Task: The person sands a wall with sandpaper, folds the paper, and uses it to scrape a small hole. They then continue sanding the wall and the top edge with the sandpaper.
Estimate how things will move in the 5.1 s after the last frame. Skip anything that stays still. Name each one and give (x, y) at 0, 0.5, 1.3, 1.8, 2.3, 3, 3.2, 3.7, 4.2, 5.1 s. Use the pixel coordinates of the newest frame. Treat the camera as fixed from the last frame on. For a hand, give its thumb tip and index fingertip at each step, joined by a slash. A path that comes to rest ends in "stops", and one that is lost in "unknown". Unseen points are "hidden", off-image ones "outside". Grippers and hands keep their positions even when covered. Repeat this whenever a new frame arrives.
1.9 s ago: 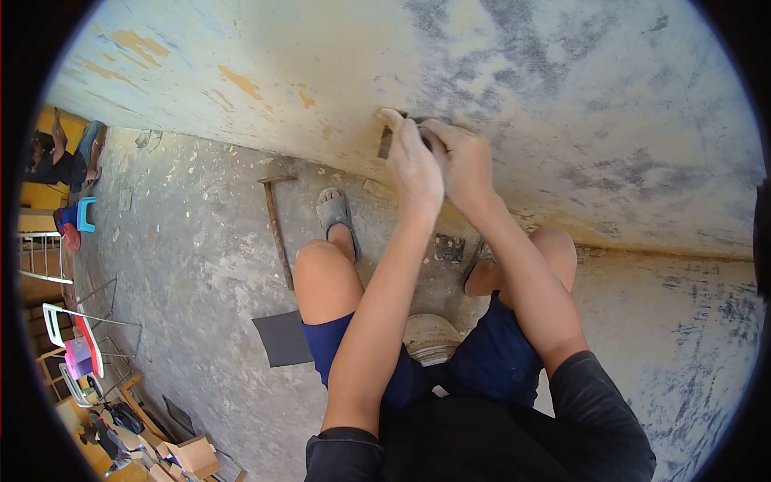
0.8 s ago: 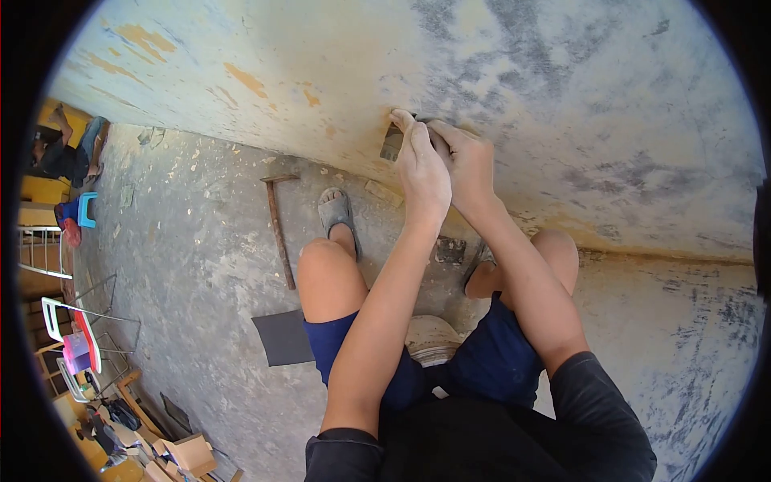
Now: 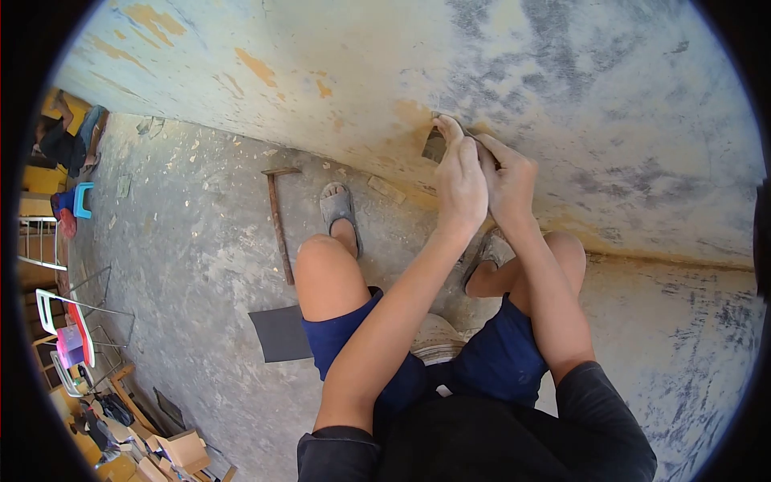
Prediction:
worn folded sandpaper: (438, 143) (446, 147) (418, 132) (446, 146) (439, 144) (423, 157) (426, 154) (443, 144) (433, 141) (417, 127)
left hand: (451, 129)/(443, 125) (475, 143)/(454, 128) (424, 120)/(411, 108) (436, 134)/(412, 126) (433, 129)/(417, 129) (412, 138)/(408, 138) (419, 131)/(414, 130) (440, 110)/(424, 115) (420, 109)/(410, 106) (439, 123)/(414, 107)
right hand: (480, 148)/(477, 137) (486, 151)/(482, 141) (453, 140)/(445, 127) (467, 140)/(467, 132) (455, 130)/(460, 130) (430, 157)/(431, 140) (436, 164)/(438, 155) (453, 150)/(454, 139) (435, 147)/(442, 148) (443, 153)/(443, 136)

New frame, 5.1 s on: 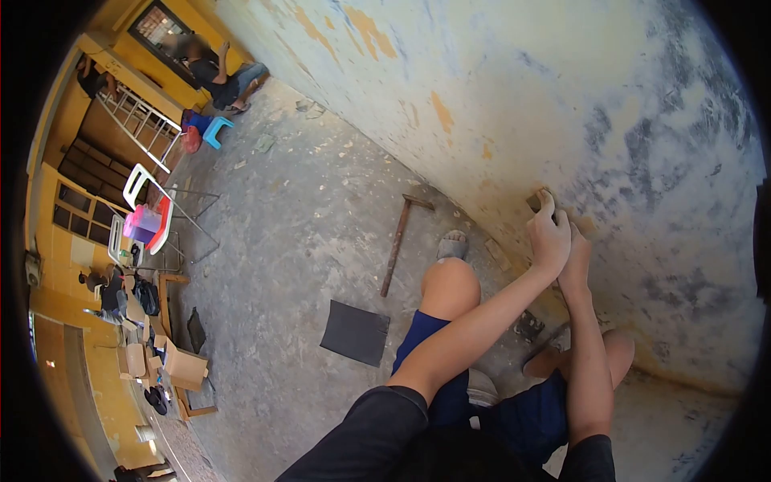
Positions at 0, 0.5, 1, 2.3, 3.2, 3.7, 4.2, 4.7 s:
left hand: (560, 208)/(547, 191) (567, 213)/(545, 192) (564, 222)/(547, 196) (566, 220)/(550, 202) (567, 222)/(550, 198) (562, 212)/(545, 192) (570, 215)/(564, 212) (557, 205)/(552, 202)

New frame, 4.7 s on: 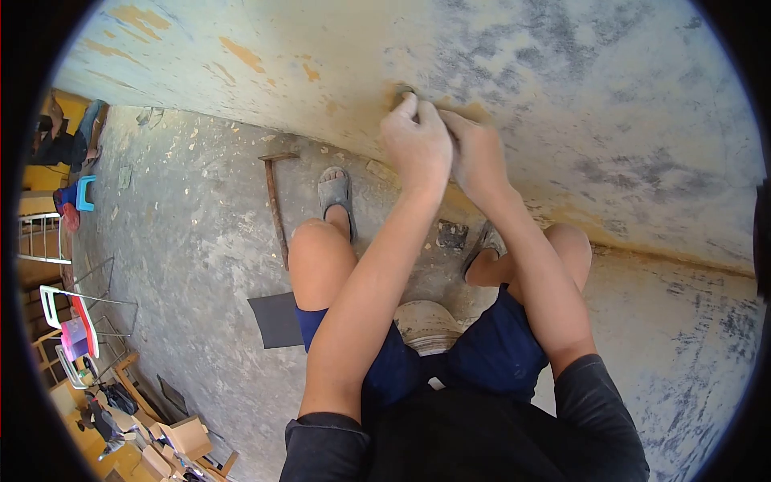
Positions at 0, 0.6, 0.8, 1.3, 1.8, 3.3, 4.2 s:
worn folded sandpaper: (407, 101) (408, 101) (438, 112) (433, 110) (430, 111) (454, 119) (456, 172)
left hand: (425, 102)/(418, 100) (428, 105)/(426, 109) (469, 117)/(464, 119) (464, 116)/(460, 116) (463, 114)/(459, 114) (484, 132)/(473, 109) (426, 143)/(410, 114)
right hand: (444, 129)/(440, 116) (442, 134)/(437, 123) (477, 141)/(472, 132) (472, 148)/(464, 126) (473, 144)/(466, 129) (498, 152)/(493, 145) (477, 167)/(474, 156)

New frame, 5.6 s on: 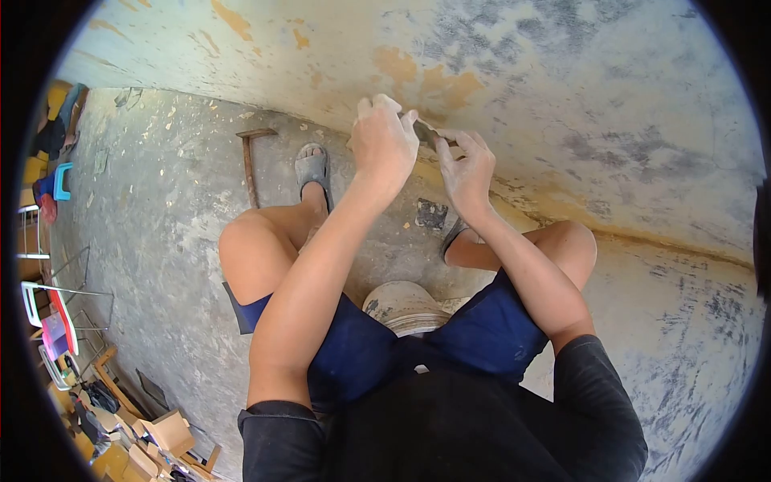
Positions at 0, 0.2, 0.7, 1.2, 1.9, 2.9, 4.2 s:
worn folded sandpaper: (424, 133) (441, 134) (441, 113) (446, 106) (442, 108) (428, 103) (424, 104)
left hand: (409, 114)/(390, 106) (449, 120)/(430, 126) (453, 107)/(452, 108) (467, 111)/(475, 117) (461, 113)/(463, 134) (448, 104)/(446, 122) (450, 110)/(453, 125)
right hand: (440, 142)/(442, 135) (447, 137)/(446, 125) (460, 135)/(455, 128) (470, 134)/(467, 129) (466, 139)/(465, 134) (451, 136)/(449, 129) (449, 135)/(444, 128)

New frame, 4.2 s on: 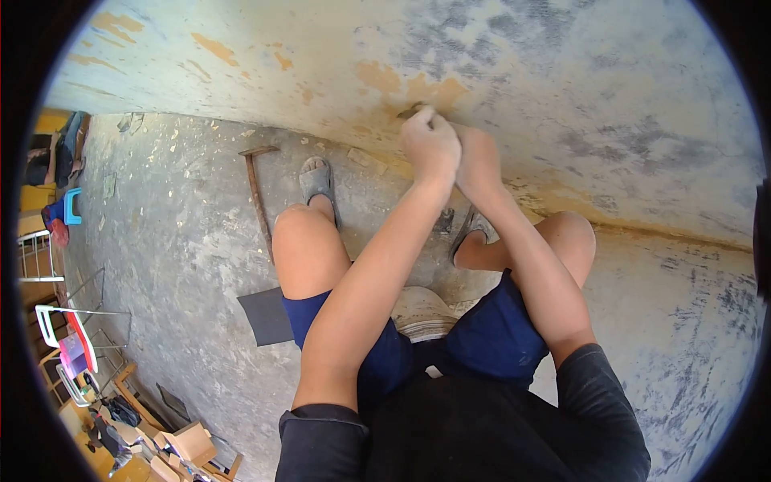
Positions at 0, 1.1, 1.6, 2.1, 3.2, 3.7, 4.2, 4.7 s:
worn folded sandpaper: (412, 113) (413, 111) (416, 111) (422, 116) (404, 158) (423, 174) (446, 173) (549, 153)
left hand: (439, 116)/(443, 132) (428, 113)/(434, 129) (434, 115)/(438, 129) (429, 118)/(433, 132) (375, 137)/(377, 135) (436, 111)/(402, 123) (412, 91)/(383, 109) (471, 109)/(443, 117)
right hand: (440, 142)/(436, 136) (437, 142)/(435, 137) (441, 142)/(438, 140) (439, 138)/(435, 141) (415, 143)/(396, 143) (415, 182)/(415, 174) (439, 180)/(439, 169) (560, 155)/(559, 153)

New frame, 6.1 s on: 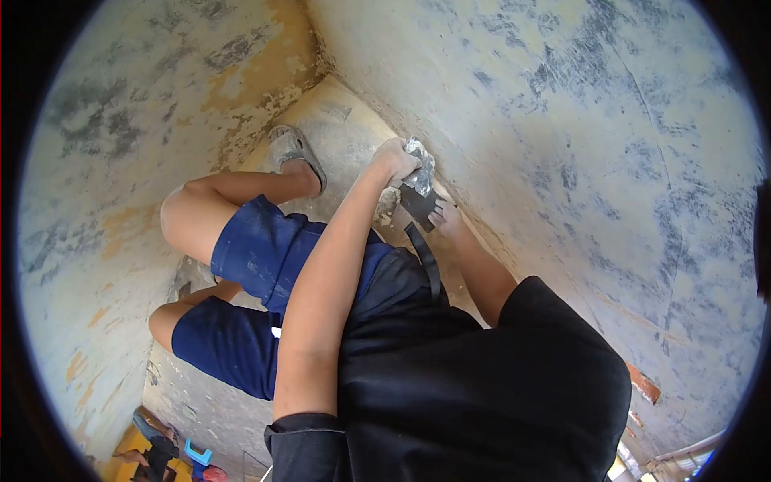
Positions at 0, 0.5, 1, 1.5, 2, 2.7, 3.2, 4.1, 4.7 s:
worn folded sandpaper: (418, 166) (408, 171) (386, 157) (289, 94) (101, 167) (147, 278) hidden hidden hidden
dark sandpaper sheet: (420, 205) (426, 207) (408, 195) (346, 109) (163, 100) (119, 260) (136, 264) (144, 274) (173, 246)
left hand: (416, 165)/(407, 157) (407, 172)/(400, 162) (383, 162)/(377, 155) (285, 108)/(281, 103) (98, 172)/(97, 160) (143, 277)/(135, 274) (129, 263)/(117, 256) (115, 254)/(122, 251) (105, 265)/(110, 260)
right hand: (436, 198)/(436, 200) (432, 203)/(437, 204) (427, 197)/(438, 196) (373, 110)/(374, 105) (181, 57)/(185, 46) (106, 238)/(102, 232) (117, 249)/(113, 233) (127, 257)/(132, 250) (149, 230)/(155, 223)

